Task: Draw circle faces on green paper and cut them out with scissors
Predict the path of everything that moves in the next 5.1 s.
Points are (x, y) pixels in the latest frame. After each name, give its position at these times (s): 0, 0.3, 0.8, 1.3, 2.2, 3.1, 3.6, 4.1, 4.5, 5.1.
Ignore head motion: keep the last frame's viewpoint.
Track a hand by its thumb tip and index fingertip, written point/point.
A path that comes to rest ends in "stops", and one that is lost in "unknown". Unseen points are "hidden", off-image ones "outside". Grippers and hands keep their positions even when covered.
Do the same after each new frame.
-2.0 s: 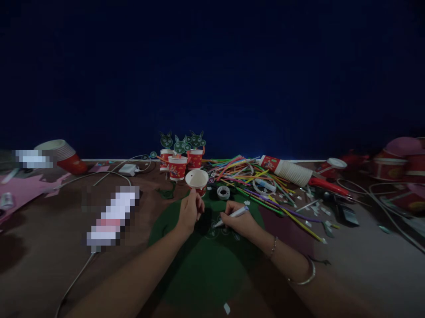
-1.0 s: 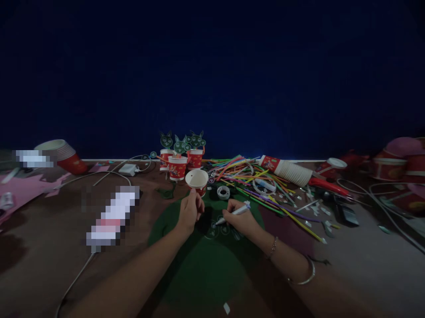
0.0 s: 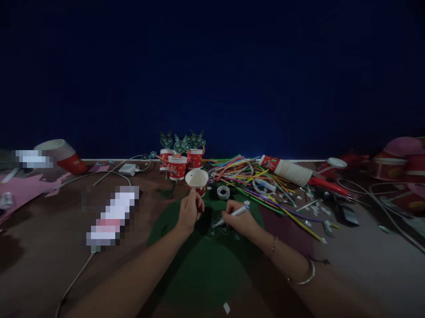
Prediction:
right hand: (222, 213)/(228, 216) (221, 214)/(228, 217) (223, 213)/(229, 216) (222, 213)/(229, 216) (222, 213)/(229, 216) (222, 213)/(229, 216) (222, 213)/(229, 216) (222, 207)/(230, 212) (220, 212)/(228, 214) (215, 222)/(222, 222)

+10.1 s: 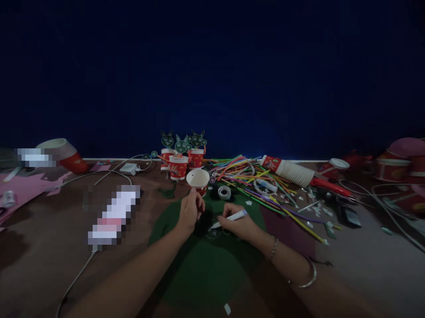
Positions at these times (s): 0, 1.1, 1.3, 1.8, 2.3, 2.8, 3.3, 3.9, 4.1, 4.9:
white marker pen: (228, 220) (233, 215) (233, 215) (233, 216) (235, 214) (229, 220) (226, 222) (228, 220) (230, 220) (233, 214)
right hand: (219, 219)/(226, 220) (223, 214)/(230, 217) (223, 215)/(229, 217) (223, 213)/(229, 216) (226, 212)/(231, 215) (218, 218)/(226, 219) (216, 223)/(223, 223) (217, 220)/(225, 221) (219, 220)/(226, 221) (221, 212)/(228, 216)

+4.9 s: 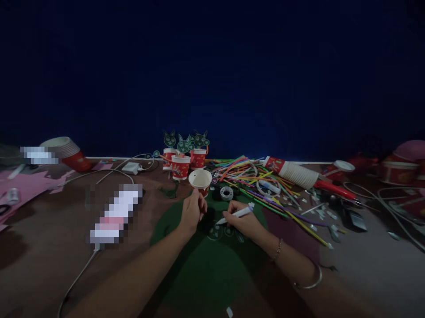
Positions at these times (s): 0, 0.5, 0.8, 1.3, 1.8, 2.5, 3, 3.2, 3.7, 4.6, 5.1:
right hand: (223, 213)/(230, 217) (223, 213)/(229, 217) (225, 211)/(231, 216) (224, 211)/(231, 216) (226, 210)/(232, 216) (226, 208)/(232, 215) (221, 220)/(227, 221) (221, 220)/(226, 221) (220, 222)/(225, 222) (219, 221)/(224, 221) (219, 217)/(223, 217)

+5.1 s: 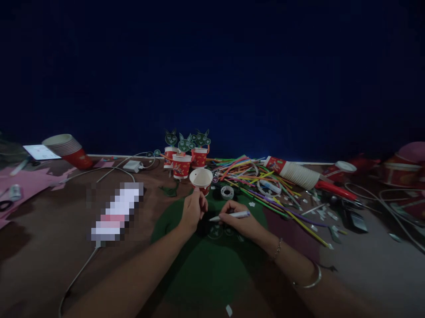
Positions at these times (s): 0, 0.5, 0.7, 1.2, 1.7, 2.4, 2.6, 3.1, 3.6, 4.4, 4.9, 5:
white marker pen: (230, 216) (236, 208) (236, 206) (239, 210) (243, 207) (237, 215) (237, 216) (238, 215) (230, 224) (231, 225) (240, 201) (241, 200)
right hand: (219, 216)/(223, 217) (224, 203)/(225, 207) (226, 201)/(226, 204) (225, 205)/(233, 211) (230, 203)/(239, 209) (225, 215)/(232, 219) (225, 216)/(232, 219) (225, 213)/(234, 217) (217, 225)/(224, 224) (217, 227)/(225, 227) (240, 195)/(245, 201) (240, 193)/(245, 199)

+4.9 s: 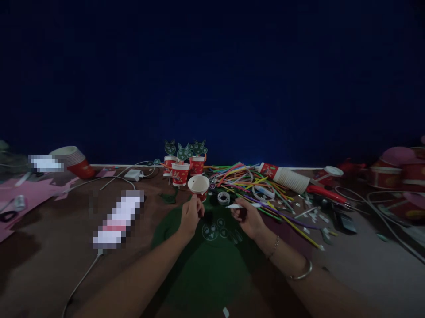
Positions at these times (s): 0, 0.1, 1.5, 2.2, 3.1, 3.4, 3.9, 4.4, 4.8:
white marker pen: (236, 207) (237, 206) (257, 207) (258, 206) (255, 207) (250, 207) (242, 208) (242, 210) (209, 187)
red paper cup with white inside: (199, 187) (199, 187) (195, 185) (183, 183) (178, 189) stops
small marker cap: hidden hidden hidden (202, 187) hidden hidden hidden (224, 214) (203, 194)
left hand: (197, 195)/(197, 213) (199, 196)/(199, 216) (217, 201)/(222, 195) (188, 192)/(197, 175) (200, 189)/(202, 189) (206, 200)/(209, 198) (215, 212)/(221, 209) (225, 217)/(230, 213) (203, 195)/(204, 195)
right hand: (235, 201)/(241, 206) (236, 199)/(241, 205) (247, 197)/(245, 198) (244, 198)/(243, 200) (244, 196)/(239, 198) unknown

